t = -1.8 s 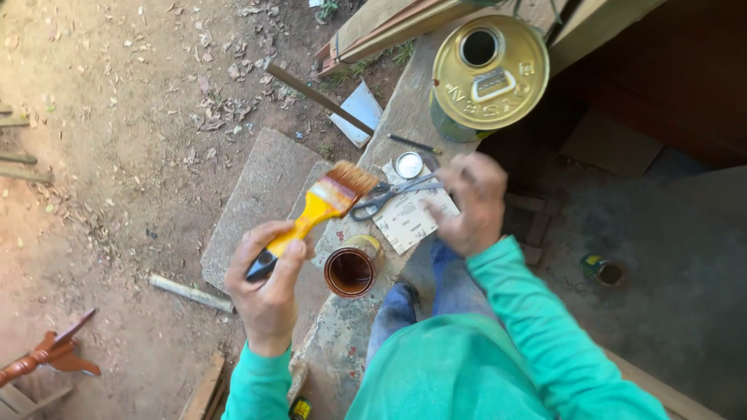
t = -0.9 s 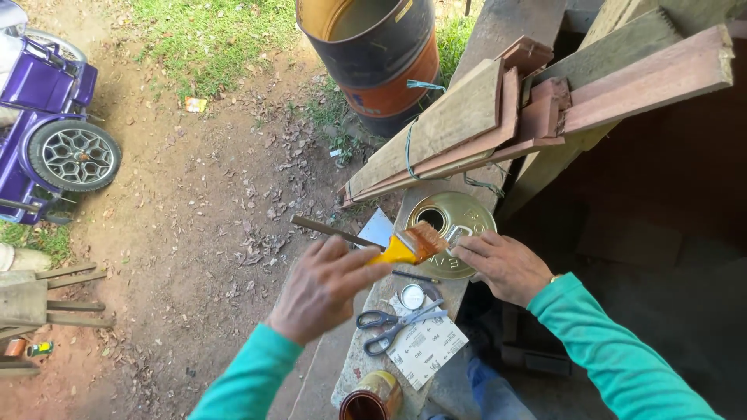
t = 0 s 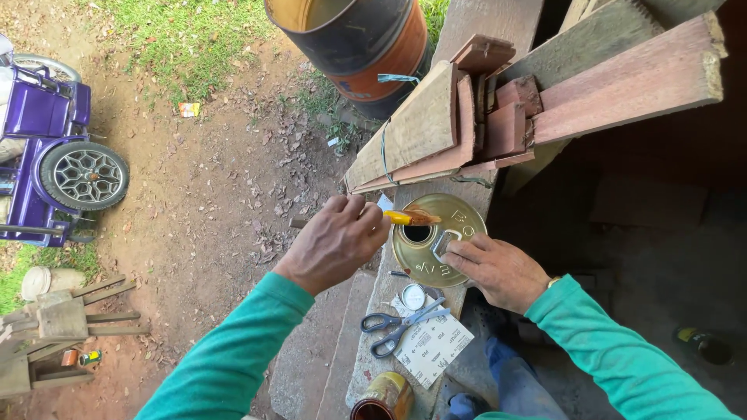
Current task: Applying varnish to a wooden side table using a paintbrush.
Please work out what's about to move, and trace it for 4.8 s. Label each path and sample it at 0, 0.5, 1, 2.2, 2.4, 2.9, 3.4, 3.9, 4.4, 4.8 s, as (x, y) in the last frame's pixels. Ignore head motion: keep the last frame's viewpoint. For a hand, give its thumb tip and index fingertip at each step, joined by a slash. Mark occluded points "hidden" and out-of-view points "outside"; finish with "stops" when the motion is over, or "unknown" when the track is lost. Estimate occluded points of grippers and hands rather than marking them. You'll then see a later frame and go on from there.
yellow-handled paintbrush: (399, 217) (405, 218) (411, 240) hidden hidden (386, 220) (316, 378) outside outside outside
small round metal cap: (413, 296) (413, 296) (413, 296) (413, 296) (413, 296) (413, 296) (413, 290) (400, 296) (354, 408) outside
left hand: (366, 225)/(375, 227) (388, 235)/(378, 234) (381, 240)/(381, 233) (411, 234)/(405, 232) (408, 233)/(403, 233) (354, 233)/(352, 238) (302, 405)/(316, 403) outside outside outside
right hand: (463, 279)/(445, 254) (463, 278)/(448, 255) (462, 283)/(449, 260) (461, 278)/(461, 266) (460, 278)/(460, 264) (464, 297)/(459, 287) (426, 305)/(416, 274) (413, 310)/(394, 283) outside/(342, 391) outside

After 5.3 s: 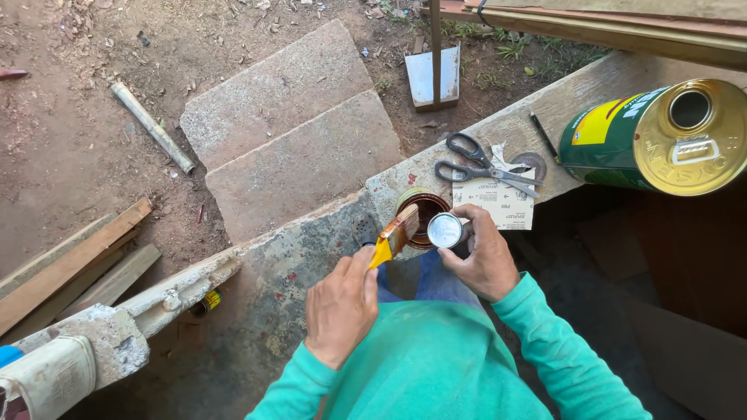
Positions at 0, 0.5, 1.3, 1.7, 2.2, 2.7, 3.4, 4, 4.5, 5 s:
yellow-handled paintbrush: (384, 249) (375, 231) (424, 253) (417, 246) (416, 252) (415, 245) (399, 231) (402, 235) (415, 249) (407, 253)
small round metal cap: (445, 230) (446, 230) (444, 229) (441, 236) (444, 229) (447, 239) (451, 235) (484, 222) (590, 164) (692, 107)
left hand: (369, 270)/(368, 244) (360, 253)/(355, 253) (419, 279)/(414, 261) (416, 269)/(408, 265) (415, 282)/(411, 265) (406, 273)/(407, 257) (385, 256)/(381, 248) (392, 263)/(389, 248) (391, 272)/(390, 256) (383, 281)/(381, 263)
right hand: (445, 253)/(456, 209) (444, 248)/(457, 206) (444, 252)/(455, 210) (439, 251)/(446, 220) (444, 247)/(454, 213) (443, 259)/(463, 220) (442, 254)/(463, 218) (473, 238)/(504, 221) (737, 127)/outside (685, 121)/(691, 98)

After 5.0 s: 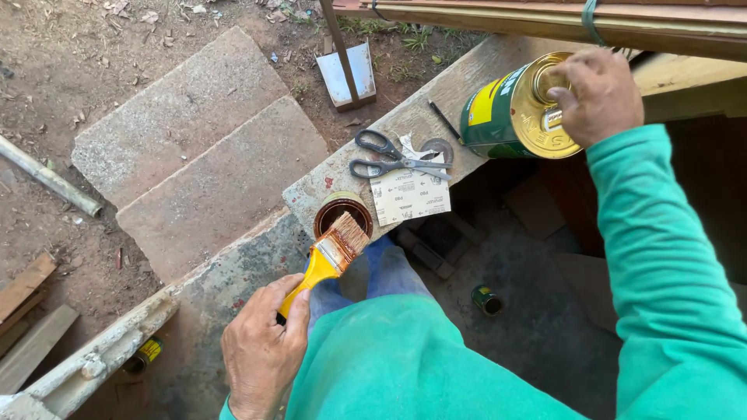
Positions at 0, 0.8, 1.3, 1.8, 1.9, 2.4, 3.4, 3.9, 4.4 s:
yellow-handled paintbrush: (322, 265) (289, 263) (279, 285) (54, 363) outside outside outside outside outside
small open varnish can: (343, 218) (343, 218) (346, 226) (195, 275) (150, 281) outside outside outside outside
left hand: (302, 300)/(297, 281) (273, 305)/(264, 286) (261, 319)/(259, 299) (58, 385)/(46, 365) (8, 387)/outside outside outside outside outside
right hand: (550, 94)/(550, 73) (457, 177)/(504, 120) (334, 255)/(340, 204) (195, 297)/(160, 237) (156, 301)/(112, 239) outside outside outside outside

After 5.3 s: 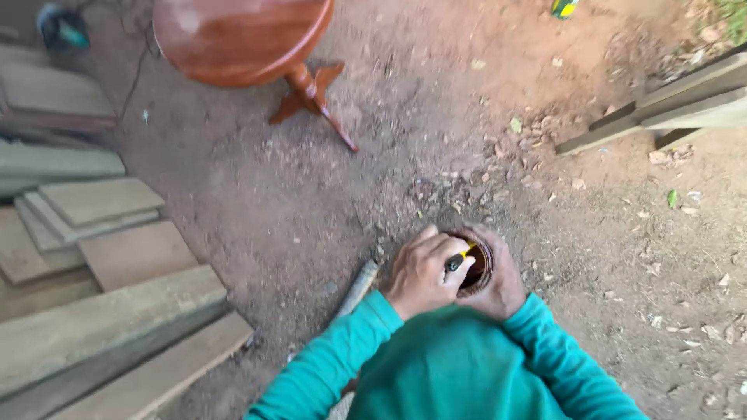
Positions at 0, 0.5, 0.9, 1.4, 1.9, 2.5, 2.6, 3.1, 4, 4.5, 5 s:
yellow-handled paintbrush: (461, 257) (498, 185) (506, 155) (468, 158) (439, 179) (464, 155) (483, 147) (500, 130) (391, 1) outside outside
small open varnish can: (469, 264) (488, 185) (503, 161) (485, 171) (468, 190) (475, 181) (478, 177) (503, 142) (458, 27) outside outside
left hand: (467, 263)/(460, 259) (505, 184)/(500, 177) (514, 160)/(510, 158) (465, 164)/(466, 155) (426, 181)/(429, 180) (445, 165)/(446, 155) (473, 165)/(477, 149) (496, 162)/(508, 135) (374, 5)/(376, 8) outside outside
right hand: (439, 285)/(471, 226) (472, 215)/(489, 150) (490, 189)/(499, 124) (482, 202)/(487, 134) (468, 221)/(468, 153) (475, 212)/(479, 145) (478, 210)/(481, 143) (506, 176)/(504, 109) (448, 62)/(460, 5) outside outside

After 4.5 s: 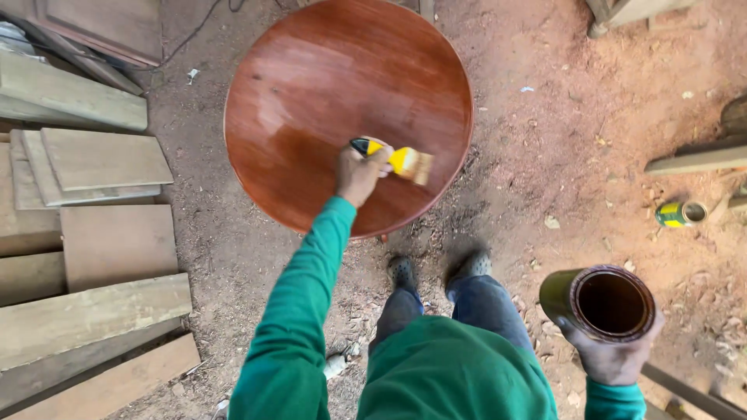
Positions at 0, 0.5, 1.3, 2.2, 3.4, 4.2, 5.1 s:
yellow-handled paintbrush: (399, 160) (396, 135) (237, 81) (219, 72) (199, 107) (288, 200) (287, 179)
small open varnish can: (599, 303) (687, 223) (582, 232) (502, 254) (444, 255) (430, 255) (546, 241)
left hand: (380, 151)/(381, 149) (396, 151)/(392, 134) (238, 82)/(233, 76) (221, 76)/(216, 72) (214, 119)/(201, 108) (289, 204)/(289, 198) (298, 189)/(293, 178)
right hand: (563, 319)/(636, 286) (648, 246)/(723, 200) (553, 241)/(608, 209) (479, 262)/(534, 228) (426, 266)/(469, 233) (414, 266)/(452, 232) (520, 257)/(579, 221)

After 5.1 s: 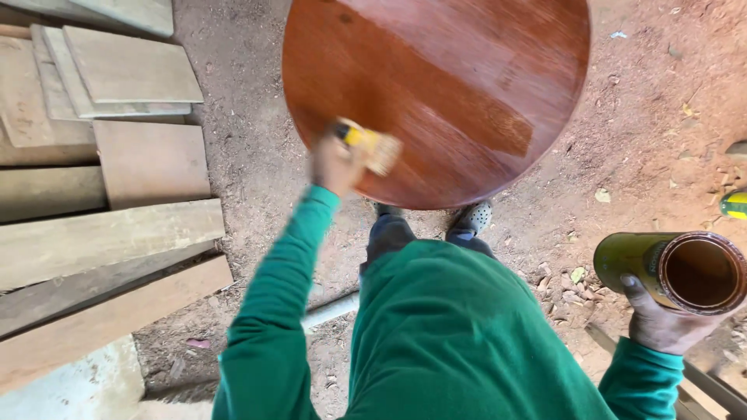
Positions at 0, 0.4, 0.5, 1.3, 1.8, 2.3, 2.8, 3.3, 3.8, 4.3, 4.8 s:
yellow-handled paintbrush: (364, 142) (523, 202) (473, 149) (471, 116) (472, 76) (516, 97) (551, 122) outside outside outside (520, 113)
small open varnish can: (675, 270) (720, 268) (719, 268) (707, 298) outside outside (718, 296) (644, 308) (604, 300) (581, 297) (558, 289)
left hand: (374, 156)/(370, 143) (506, 188)/(508, 184) (484, 157)/(481, 154) (491, 140)/(498, 125) (487, 91)/(487, 80) (521, 101)/(514, 94) (535, 115)/(545, 100) outside outside outside (532, 113)/(537, 101)
right hand: (631, 277)/(733, 260) (671, 275)/outside (668, 273)/outside (661, 301)/outside (695, 304)/outside (716, 312)/outside (665, 296)/outside (603, 302)/(710, 313) (571, 293)/(645, 289) (548, 293)/(628, 297) (525, 287)/(607, 289)

